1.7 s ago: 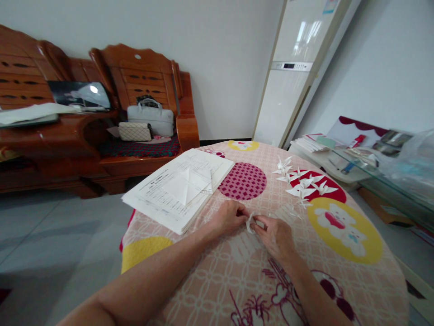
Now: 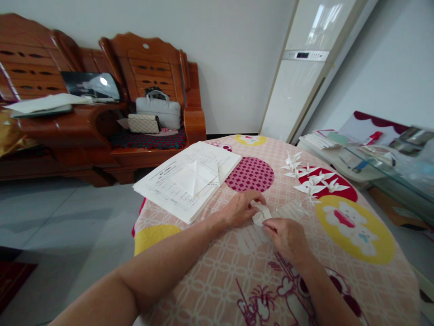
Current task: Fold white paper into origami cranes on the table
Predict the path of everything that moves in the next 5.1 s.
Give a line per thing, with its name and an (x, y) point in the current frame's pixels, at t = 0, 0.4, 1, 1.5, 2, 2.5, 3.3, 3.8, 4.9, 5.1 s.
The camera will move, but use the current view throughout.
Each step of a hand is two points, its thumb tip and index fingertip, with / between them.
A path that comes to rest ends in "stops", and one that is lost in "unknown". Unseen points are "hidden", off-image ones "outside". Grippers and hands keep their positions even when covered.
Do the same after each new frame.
left hand: (256, 210)/(265, 206) (248, 220)/(257, 223) (252, 217)/(255, 218) (256, 218)/(254, 218) (250, 208)/(252, 213) (249, 212)/(256, 214) (259, 206)/(263, 209) (256, 207)/(264, 213) (257, 216)/(264, 217) (258, 215)/(263, 217)
right hand: (266, 226)/(264, 231) (264, 226)/(262, 227) (263, 222)/(262, 227) (264, 221)/(264, 227) (265, 223)/(264, 226) (264, 224)/(265, 227) (266, 223)/(269, 225) (265, 222)/(265, 218) (272, 212)/(269, 211) (266, 215)/(263, 216)

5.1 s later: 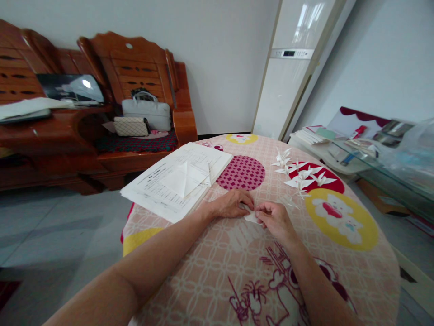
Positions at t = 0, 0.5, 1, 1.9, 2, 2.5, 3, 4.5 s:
small folded white origami paper: (252, 216) (246, 211) stops
left hand: (249, 213)/(255, 214) (240, 204)/(246, 203) (242, 211)/(247, 204) (235, 200)/(246, 198) (235, 200)/(246, 198) (239, 200)/(245, 200) (236, 203)/(241, 201) (236, 200)/(240, 201)
right hand: (257, 212)/(254, 214) (252, 212)/(249, 213) (251, 212)/(250, 212) (251, 214)/(251, 213) (249, 213)/(251, 213) (246, 209)/(251, 211) (245, 212)/(251, 212) (246, 214)/(245, 210)

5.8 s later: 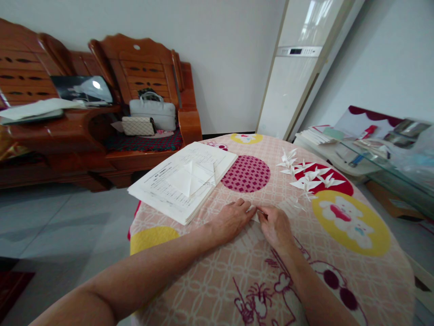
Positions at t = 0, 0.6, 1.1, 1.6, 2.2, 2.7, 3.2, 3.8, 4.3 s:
left hand: (247, 218)/(256, 210) (240, 227)/(252, 218) (237, 219)/(247, 215) (238, 214)/(243, 212) (241, 222)/(257, 208) (241, 220)/(252, 209) (242, 212)/(249, 202) (240, 213)/(240, 214) (238, 197)/(240, 201)
right hand: (260, 212)/(254, 212) (255, 215)/(253, 216) (256, 216)/(253, 214) (255, 216)/(250, 212) (256, 216)/(255, 223) (255, 217)/(250, 217) stops

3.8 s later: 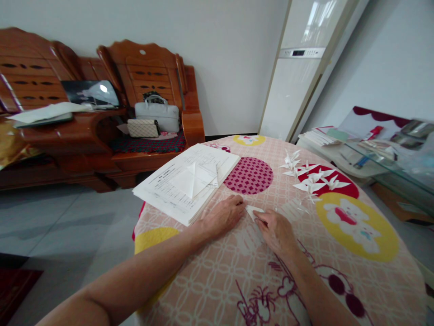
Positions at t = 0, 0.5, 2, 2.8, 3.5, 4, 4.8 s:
small folded white origami paper: (254, 212) (252, 211) (261, 219) (263, 219) (264, 217) (253, 213) (254, 226)
left hand: (243, 214)/(243, 216) (241, 199)/(243, 202) (257, 205)/(245, 207) (262, 206)/(256, 210) (261, 205)/(253, 213) (243, 206)/(246, 209) (244, 225)/(251, 222)
right hand: (257, 219)/(252, 217) (258, 219)/(252, 218) (264, 221)/(264, 228) (263, 218)/(262, 224) (264, 216)/(263, 222) (265, 222)/(255, 216) (268, 237)/(256, 228)

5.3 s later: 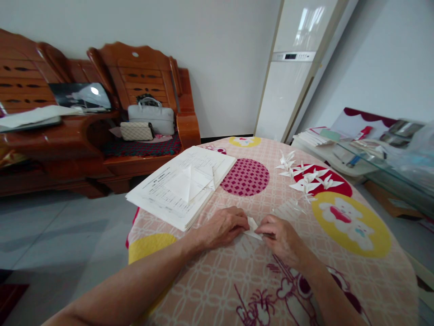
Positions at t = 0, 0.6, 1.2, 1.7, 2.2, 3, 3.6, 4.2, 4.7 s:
left hand: (244, 229)/(250, 233) (243, 232)/(250, 238) (252, 237)/(247, 235) (258, 236)/(249, 234) (257, 235)/(247, 235) (252, 237)/(247, 236) (249, 233)/(249, 231) (244, 225)/(251, 223) (242, 225)/(250, 222)
right hand: (267, 237)/(255, 241) (266, 231)/(255, 238) (268, 229)/(257, 232) (267, 229)/(254, 227) (267, 228)/(254, 226) (266, 228)/(254, 225) (263, 232)/(266, 239) (256, 239)/(255, 245) (254, 241)/(262, 251)

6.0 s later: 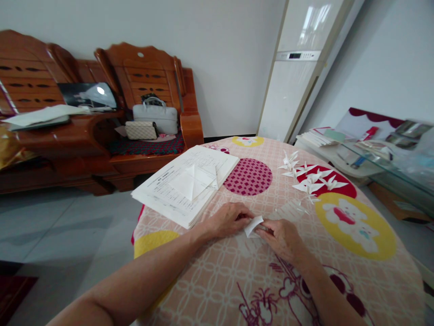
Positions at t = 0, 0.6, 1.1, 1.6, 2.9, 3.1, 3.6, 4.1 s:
left hand: (251, 221)/(256, 220) (257, 216)/(250, 222) (249, 211)/(249, 218) (255, 215)/(260, 212) (246, 221)/(247, 221) (246, 223)/(252, 222) (246, 223)/(252, 222) (246, 219)/(249, 212)
right hand: (258, 230)/(257, 231) (260, 229)/(255, 230) (264, 230)/(260, 238) (254, 230)/(258, 241) (254, 229)/(255, 236) (255, 230)/(257, 237) (256, 226)/(253, 229) (255, 229)/(253, 229)

